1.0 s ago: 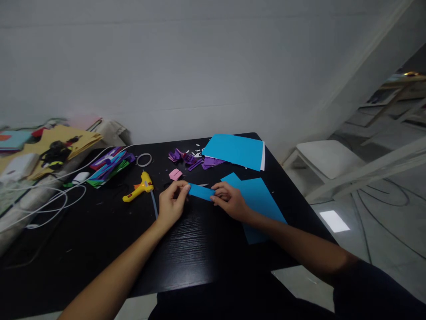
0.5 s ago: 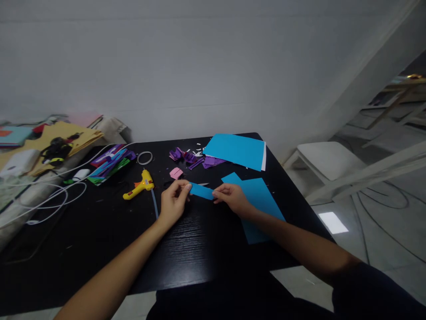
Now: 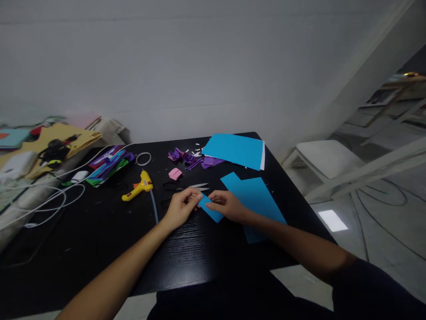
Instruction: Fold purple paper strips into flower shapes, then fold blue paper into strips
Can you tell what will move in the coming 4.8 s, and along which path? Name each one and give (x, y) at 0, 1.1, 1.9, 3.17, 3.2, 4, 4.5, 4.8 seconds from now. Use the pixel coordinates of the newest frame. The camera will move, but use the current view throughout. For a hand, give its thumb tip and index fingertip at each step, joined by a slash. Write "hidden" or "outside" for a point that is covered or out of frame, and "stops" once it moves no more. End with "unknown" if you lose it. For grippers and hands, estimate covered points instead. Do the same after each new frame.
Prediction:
small blue paper strip: (210, 208) (218, 210) (215, 213) (198, 220) (198, 221) (210, 228) (203, 217) (208, 227)
left hand: (202, 196)/(202, 197) (208, 202)/(208, 197) (206, 198)/(204, 204) (205, 205)/(202, 206) (205, 205)/(202, 207) (204, 210)/(204, 214) (199, 202)/(197, 207) (205, 208)/(203, 212)

